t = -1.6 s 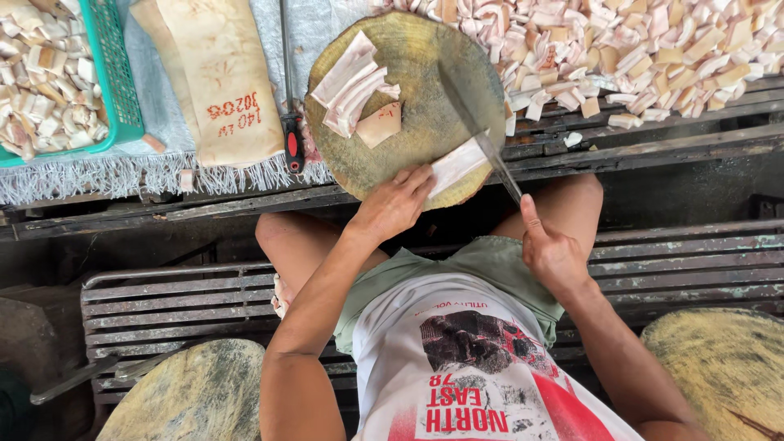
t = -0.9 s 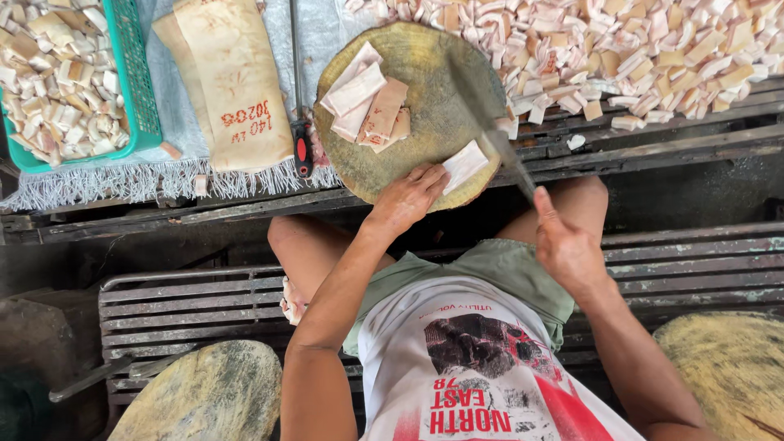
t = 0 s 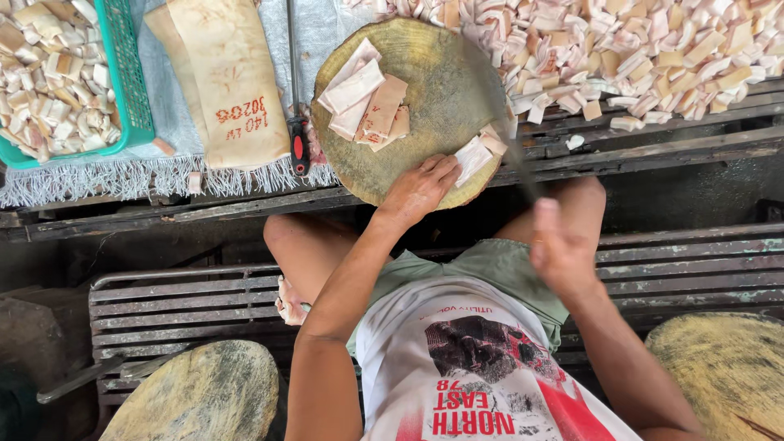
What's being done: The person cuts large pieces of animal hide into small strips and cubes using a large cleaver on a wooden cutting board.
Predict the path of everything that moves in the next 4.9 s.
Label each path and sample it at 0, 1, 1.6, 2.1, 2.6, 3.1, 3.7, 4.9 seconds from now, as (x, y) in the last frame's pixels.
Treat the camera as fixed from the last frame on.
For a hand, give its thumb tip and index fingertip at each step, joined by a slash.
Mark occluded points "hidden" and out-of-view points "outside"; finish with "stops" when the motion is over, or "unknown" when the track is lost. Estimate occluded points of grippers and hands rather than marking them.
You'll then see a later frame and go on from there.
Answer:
large cleaver: (505, 129) (604, 115) (483, 166) (572, 90) (527, 125) (519, 122) (490, 138) (498, 141)
pale hide strip: (355, 87) (355, 87) (355, 87) (373, 81) (475, 152) (477, 152) (483, 148) (473, 158)
red-stamped hide strip: (383, 108) (383, 108) (383, 108) (383, 108) (383, 108) (383, 108) (383, 108) (426, 106)
left hand: (442, 187)/(455, 167) (437, 183)/(444, 170) (400, 130)/(376, 107) (359, 92)/(361, 86) (460, 174)/(448, 144) (460, 178)/(456, 149) (469, 172)/(461, 148) (430, 159)/(407, 125)
right hand: (547, 226)/(550, 199) (565, 246)/(591, 222) (543, 257)/(540, 215) (585, 184)/(598, 148) (554, 224)/(565, 185) (556, 224)/(567, 191) (532, 231)/(529, 197) (540, 234)/(543, 195)

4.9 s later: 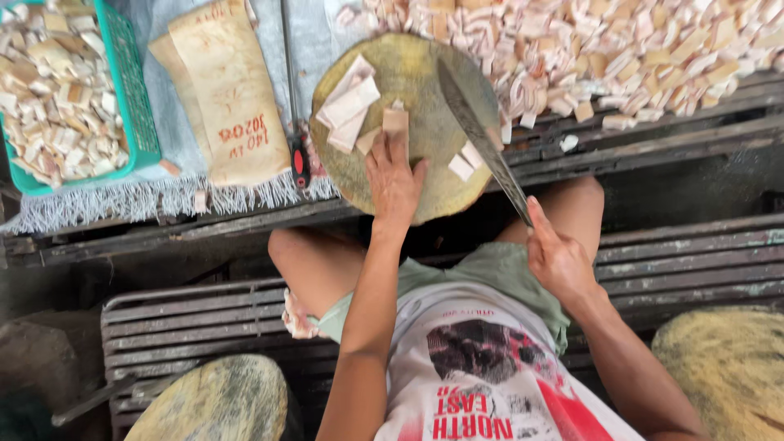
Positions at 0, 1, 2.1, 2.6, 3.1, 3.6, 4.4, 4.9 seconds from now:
large cleaver: (486, 147) (510, 128) (476, 146) (473, 145) (466, 152) (471, 189) (519, 122) (515, 116)
red-stamped hide strip: (394, 125) (459, 151) (472, 167) (470, 160) (464, 159) hidden hidden hidden
folded tan hide piece with red mark: (366, 142) (366, 142) (366, 142) (366, 142) (366, 142) (393, 130) (471, 156) (468, 162)
left hand: (422, 168)/(397, 137) (448, 184)/(440, 147) (445, 196)/(448, 177) (455, 188)/(454, 171) (454, 190)/(453, 174) (385, 156)/(373, 124) (454, 181)/(463, 160) (447, 198)/(453, 171)
right hand: (534, 236)/(534, 197) (546, 218)/(552, 181) (529, 236)/(525, 199) (528, 238)/(521, 202) (522, 246)/(516, 209) (534, 263)/(531, 226) (549, 221)/(555, 183) (553, 223)/(562, 195)

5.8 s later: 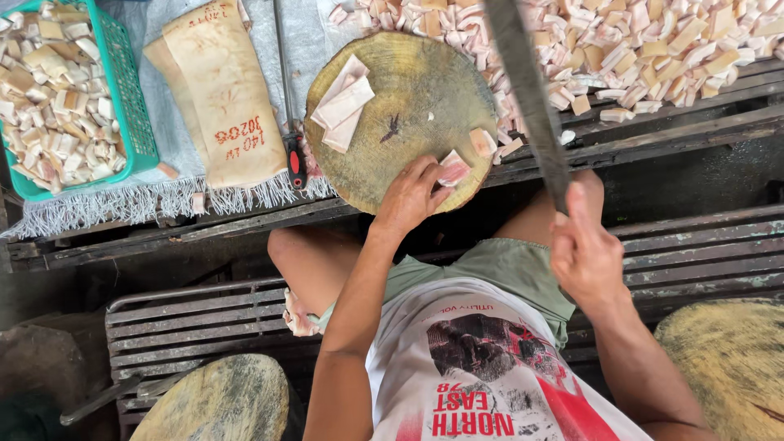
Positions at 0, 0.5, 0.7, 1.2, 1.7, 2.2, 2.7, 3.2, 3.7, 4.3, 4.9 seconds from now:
large cleaver: (533, 98) (495, 132) (512, 129) (471, 164) (488, 115) (512, 108) (534, 101) (533, 113) (538, 118) (458, 192) (508, 92)
pale hide strip: (345, 102) (345, 102) (345, 102) (347, 107) (355, 103) (451, 156) (454, 168) (451, 173) (449, 173) (457, 169) hidden
left hand: (447, 195)/(442, 173) (446, 197)/(438, 180) (449, 200)/(436, 182) (351, 146)/(331, 122) (349, 120)/(339, 105) (444, 170)/(435, 149) (445, 194)/(439, 162) (447, 191)/(435, 159) (453, 191)/(433, 162) (367, 150)/(340, 122) (351, 129)/(341, 114)
right hand: (561, 223)/(576, 188) (545, 244)/(551, 207) (539, 244)/(548, 217) (528, 255)/(528, 217) (541, 190)/(535, 163) (546, 208)/(548, 171) (554, 225)/(568, 199) (551, 237)/(560, 210) (554, 245)/(569, 216) (534, 263)/(524, 227) (553, 177)/(553, 144)

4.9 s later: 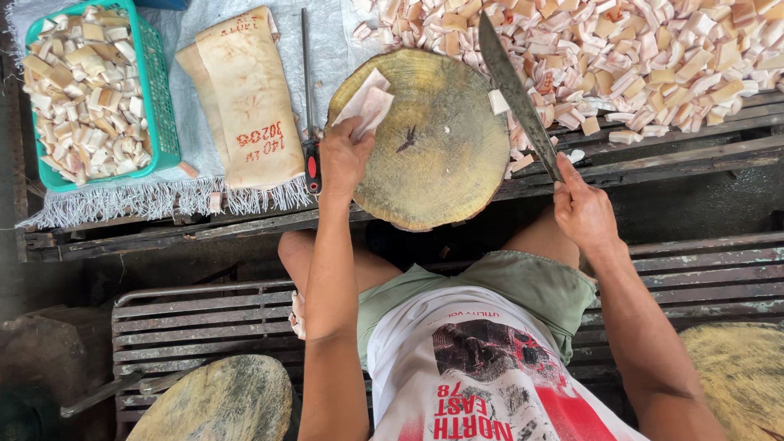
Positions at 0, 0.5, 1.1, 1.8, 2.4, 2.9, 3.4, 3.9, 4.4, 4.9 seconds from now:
large cleaver: (521, 104) (542, 108) (495, 150) (405, 188) (392, 206) (448, 139) (512, 125) (500, 131) (487, 133) (473, 145)
folded pale hide strip: (371, 114) (452, 159) (449, 154) (390, 203) (377, 219) (419, 193) (433, 189) (432, 187) (430, 193) (429, 192)
pinkish hide strip: hidden hidden hidden hidden (391, 190) (447, 130) (459, 124) stops
left hand: (367, 131)/(358, 116) (444, 186)/(443, 164) (443, 163)/(419, 131) (379, 194)/(364, 180) (372, 208)/(363, 204) (419, 186)/(408, 177) (417, 217)/(412, 188) (422, 211)/(414, 187) (426, 212)/(415, 186) (431, 211)/(419, 187)
right hand: (561, 188)/(562, 155) (565, 214)/(576, 176) (541, 232)/(540, 197) (485, 262)/(469, 224) (479, 274)/(458, 241) (514, 219)/(502, 184) (551, 239)/(562, 208) (545, 248)/(550, 212) (541, 249)/(543, 213) (531, 249)/(532, 213)

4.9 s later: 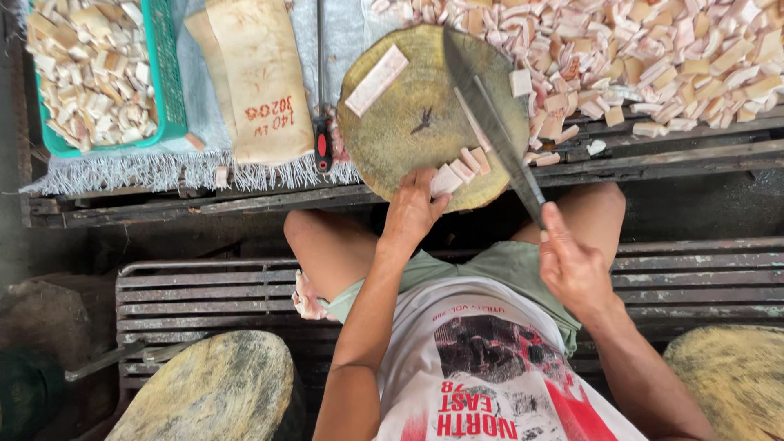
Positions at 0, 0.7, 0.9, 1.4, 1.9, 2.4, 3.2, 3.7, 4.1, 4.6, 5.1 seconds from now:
large cleaver: (496, 135) (481, 153) (461, 169) (582, 128) (458, 209) (518, 137) (526, 132) (522, 139) (483, 163) (475, 162) (464, 168)
pinkish hide strip: (480, 114) (480, 114) (480, 114) (495, 123) (384, 101) (473, 165) (469, 173) (464, 175) (462, 178) (467, 171) (462, 178)
left hand: (446, 200)/(434, 176) (445, 207)/(427, 186) (427, 195)/(416, 179) (472, 109)/(488, 102) (373, 113)/(376, 103) (456, 203)/(449, 162) (436, 205)/(444, 181) (431, 205)/(449, 182) (435, 201)/(453, 179) (441, 197)/(459, 175) (442, 200)/(453, 186)
right hand: (548, 247)/(553, 210) (531, 254)/(535, 223) (527, 255)/(519, 217) (585, 226)/(601, 190) (535, 278)/(522, 241) (553, 221)/(557, 185) (564, 239)/(575, 199) (562, 244)/(572, 205) (538, 257)/(535, 215) (530, 260)/(525, 219) (528, 263)/(518, 226)

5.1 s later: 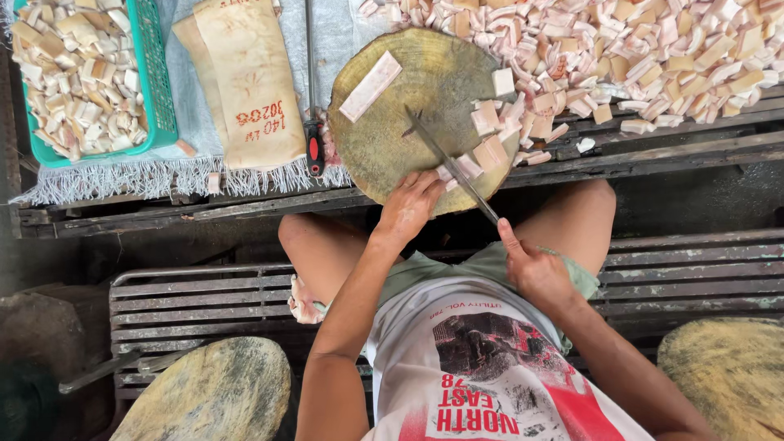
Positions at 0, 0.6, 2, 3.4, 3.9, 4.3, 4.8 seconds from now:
large cleaver: (451, 167) (450, 186) (506, 88) (532, 90) (545, 96) (539, 97) (517, 106)
long pale hide strip: (370, 86) (370, 86) (394, 57) (463, 150) (456, 158) (453, 158) (451, 162)
left hand: (431, 199)/(442, 185) (421, 196)/(417, 192) (387, 79)/(384, 64) (450, 172)/(446, 141) (441, 185)/(433, 158) (444, 180)/(437, 159) (449, 183)/(438, 159)
right hand: (518, 258)/(506, 221) (520, 262)/(509, 225) (539, 171)/(540, 134) (549, 219)/(564, 183) (561, 223)/(575, 189) (566, 221)/(583, 181) (557, 230)/(568, 190)

